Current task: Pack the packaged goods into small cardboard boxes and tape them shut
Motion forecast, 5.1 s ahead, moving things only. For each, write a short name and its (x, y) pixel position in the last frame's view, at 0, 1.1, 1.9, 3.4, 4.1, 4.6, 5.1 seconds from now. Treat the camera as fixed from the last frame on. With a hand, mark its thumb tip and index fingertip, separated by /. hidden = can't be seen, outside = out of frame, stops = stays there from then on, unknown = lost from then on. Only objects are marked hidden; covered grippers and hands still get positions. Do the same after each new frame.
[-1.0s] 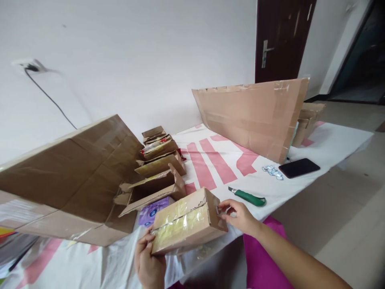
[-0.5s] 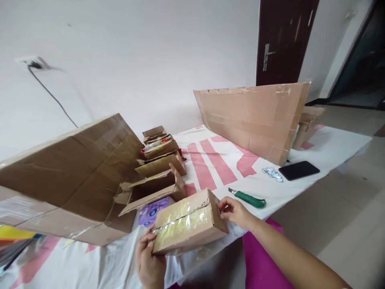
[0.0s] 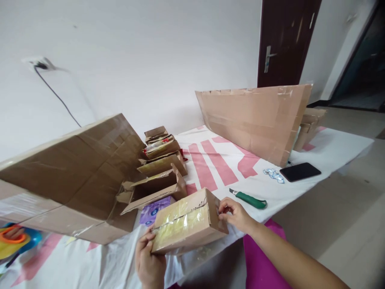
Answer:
small cardboard box with yellowish tape: (188, 222) (194, 223) (194, 223) (198, 223) (199, 222) (199, 222) (194, 224)
green utility knife: (250, 199) (250, 199) (250, 199) (237, 182) (201, 211) (215, 207) (222, 194)
left hand: (157, 240)/(156, 238) (162, 236)/(163, 235) (162, 236)/(164, 235) (169, 235)/(176, 228) (168, 236)/(175, 229) (167, 238)/(175, 230) (171, 246)/(167, 245)
right hand: (218, 217)/(220, 212) (267, 176)/(269, 177) (277, 172)/(279, 166) (242, 187)/(238, 179) (210, 207)/(203, 207) (227, 196)/(221, 204) (225, 197)/(220, 192)

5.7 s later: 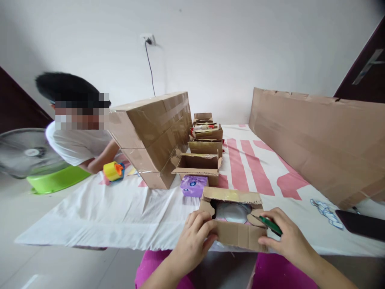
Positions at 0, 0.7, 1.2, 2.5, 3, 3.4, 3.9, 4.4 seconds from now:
green utility knife: (271, 225) (273, 222) hidden (290, 245) stops
left hand: (213, 232)/(217, 228) (217, 238)/(215, 215) (219, 232)/(203, 196) (215, 240)/(211, 192) (216, 236)/(210, 207) (215, 236)/(209, 213) (215, 237)/(209, 214) (215, 236)/(211, 206)
right hand: (264, 230)/(262, 216) (274, 217)/(274, 212) (238, 228)/(236, 226) (251, 218)/(250, 189) (242, 221)/(240, 207) (251, 221)/(239, 208) (247, 216)/(239, 211) (244, 216)/(237, 203)

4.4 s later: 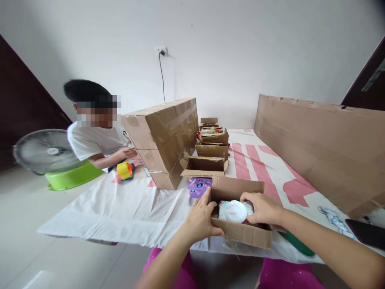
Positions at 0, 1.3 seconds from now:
small cardboard box with yellowish tape: (239, 214) (241, 227)
white and teal wet wipes pack: (235, 211) (244, 191)
left hand: (221, 237)/(217, 207) (230, 194)/(221, 172)
right hand: (250, 219)/(243, 205) (249, 202)/(247, 179)

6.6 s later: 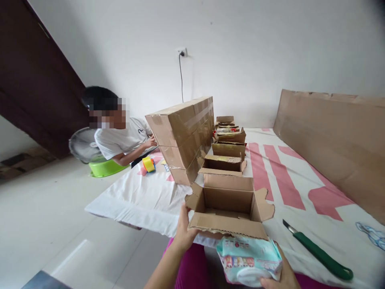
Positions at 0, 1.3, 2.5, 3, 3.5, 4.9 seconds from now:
small cardboard box with yellowish tape: hidden (219, 199) (220, 176) (218, 167) stops
white and teal wet wipes pack: (249, 261) (223, 234) (220, 200) (217, 193) (213, 190) (211, 190)
right hand: (266, 275)/(261, 235) (228, 255)/(236, 220) (229, 212)/(234, 195) (224, 204)/(229, 190) (224, 201)/(226, 187) (267, 224)/(261, 226)

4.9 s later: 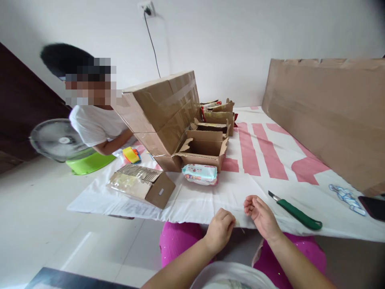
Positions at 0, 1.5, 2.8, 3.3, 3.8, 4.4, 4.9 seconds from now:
green utility knife: (296, 212) (296, 212) (296, 212) (296, 212) (296, 210) (306, 183) (244, 188)
small cardboard box with ribbed flap: (142, 185) (142, 185) (243, 191) (255, 191) (254, 191) (254, 192) (246, 193)
left hand: (233, 223)/(236, 226) (135, 191)/(128, 189) (183, 209)/(209, 188) (221, 198)/(223, 176) (229, 194)/(230, 177) (242, 203)/(249, 194) (242, 206)/(247, 197)
right hand: (253, 198)/(247, 201) (239, 217)/(238, 216) (268, 198)/(267, 191) (279, 201)/(280, 195) (282, 205)/(283, 200) (298, 186)/(291, 174) (252, 186)/(241, 181)

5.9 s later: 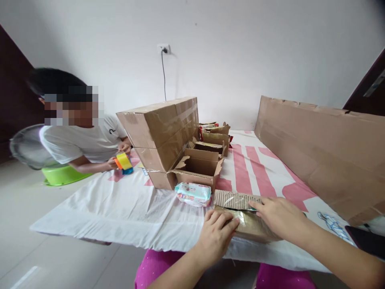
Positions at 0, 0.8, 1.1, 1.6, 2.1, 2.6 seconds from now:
green utility knife: (253, 211) (275, 211) (263, 223) (273, 214) (293, 226) (295, 221)
left hand: (236, 230)/(240, 221) (233, 218)/(236, 217) (228, 203)/(231, 202) (227, 202)/(222, 202) (231, 249)/(225, 243) (222, 222)/(231, 214)
right hand: (260, 210)/(251, 206) (280, 213)/(274, 213) (264, 222)/(254, 216) (266, 212)/(260, 205) (276, 221)/(273, 217) (284, 213)/(281, 213)

